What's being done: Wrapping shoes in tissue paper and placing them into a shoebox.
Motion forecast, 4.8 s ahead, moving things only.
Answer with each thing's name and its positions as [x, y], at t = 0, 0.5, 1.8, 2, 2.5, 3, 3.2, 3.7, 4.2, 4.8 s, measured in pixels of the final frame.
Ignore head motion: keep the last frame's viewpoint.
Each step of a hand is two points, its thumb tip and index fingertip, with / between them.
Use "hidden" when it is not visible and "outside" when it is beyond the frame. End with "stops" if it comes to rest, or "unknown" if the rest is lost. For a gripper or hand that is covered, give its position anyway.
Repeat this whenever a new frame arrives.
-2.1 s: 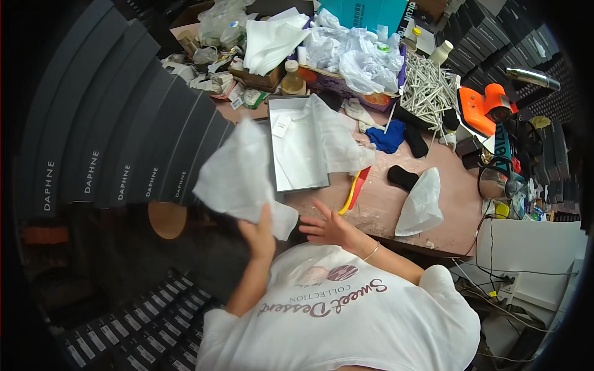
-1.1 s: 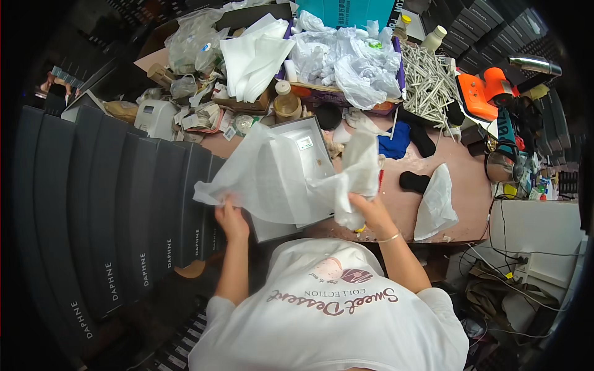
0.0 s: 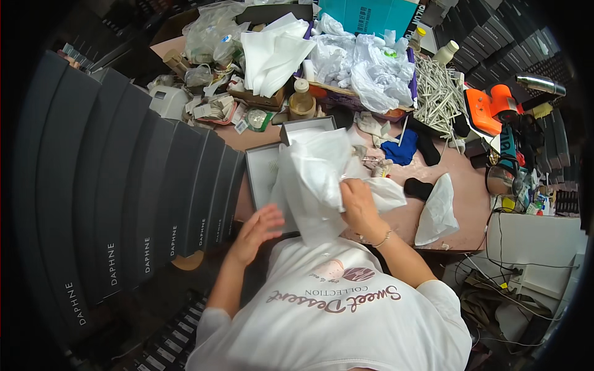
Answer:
shoe wrapped in white bag: [320, 174] [271, 188] [278, 198] [282, 195] [287, 201] [283, 194] [276, 195] [262, 189] [334, 181] [435, 190]
gray shoebox with white interior: [311, 144] [311, 144] [444, 217] [490, 277] [437, 247] [366, 194] [363, 186] [374, 184] stops
translucent tissue paper sheet: [304, 190] [275, 204] [267, 199] [271, 197] [280, 203] [284, 207] [284, 208] [264, 200] [279, 190] [379, 182]
left hand: [263, 221]/[275, 217] [267, 202]/[254, 191] [256, 196]/[248, 177] [256, 194]/[245, 175] [277, 192]/[267, 180] [276, 203]/[271, 188] [270, 203]/[264, 187] [263, 207]/[259, 195] [244, 199]/[245, 192] [320, 187]/[312, 178]
right hand: [342, 206]/[338, 186] [284, 198]/[287, 183] [430, 264]/[427, 247] [457, 294]/[457, 281] [430, 289]/[428, 274] [344, 222]/[350, 220] [331, 204]/[347, 187] [270, 201]/[281, 185] [344, 187]/[339, 171] [427, 195]/[426, 179]

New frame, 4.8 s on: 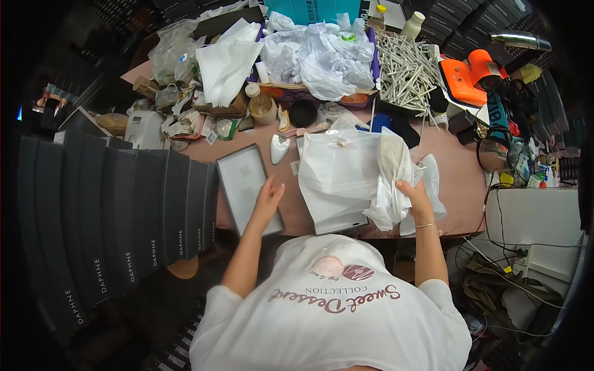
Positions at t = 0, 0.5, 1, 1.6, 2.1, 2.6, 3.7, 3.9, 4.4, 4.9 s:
shoe wrapped in white bag: [394, 178] [401, 178] [375, 196] [405, 164] [440, 153] [347, 183] [328, 174] stops
translucent tissue paper sheet: [339, 176] [356, 174] [322, 200] [318, 183] [322, 180] [334, 182] [351, 177] [335, 179] [336, 183] [344, 183]
small green and white packet: [365, 139] [365, 139] [365, 139] [365, 139] [365, 139] [365, 139] [365, 139] [365, 139] [373, 133] [380, 127]
left hand: [286, 188]/[280, 179] [327, 184]/[333, 179] [332, 200]/[338, 199] [256, 204]/[250, 200] [262, 207]/[250, 199] [267, 195]/[261, 191] [331, 210]/[333, 191] [308, 188]/[321, 189] [314, 212]/[311, 200] [321, 200]/[319, 188]
right hand: [398, 182]/[399, 164] [408, 187]/[403, 172] [386, 208]/[357, 188] [404, 162]/[410, 149] [442, 157]/[453, 144] [329, 188]/[337, 171] [367, 188]/[371, 175] [344, 206]/[337, 197] [361, 145]/[362, 143] [386, 134]/[387, 132]

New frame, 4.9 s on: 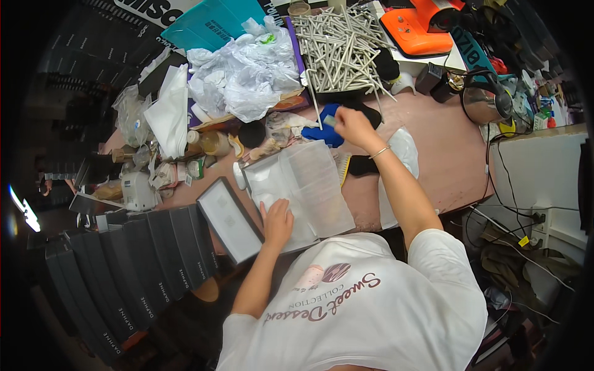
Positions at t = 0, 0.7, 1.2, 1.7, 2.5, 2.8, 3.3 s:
shoe wrapped in white bag: [403, 162] [403, 162] [403, 162] [404, 179] [266, 235] [288, 182] [284, 194]
small green and white packet: [330, 121] [293, 152] [263, 179] [287, 213] hidden hidden hidden
left hand: [291, 213]/[287, 202] [296, 220]/[293, 210] [300, 216]/[296, 202] [313, 223]/[313, 215] [238, 244]/[222, 220] [287, 198]/[271, 186] [264, 231]/[258, 232]
right hand: [337, 127]/[340, 123] [320, 145]/[321, 142] [276, 182]/[274, 176] [423, 189]/[424, 172] [290, 261]/[282, 231] [296, 223]/[302, 195] [306, 208]/[307, 184]

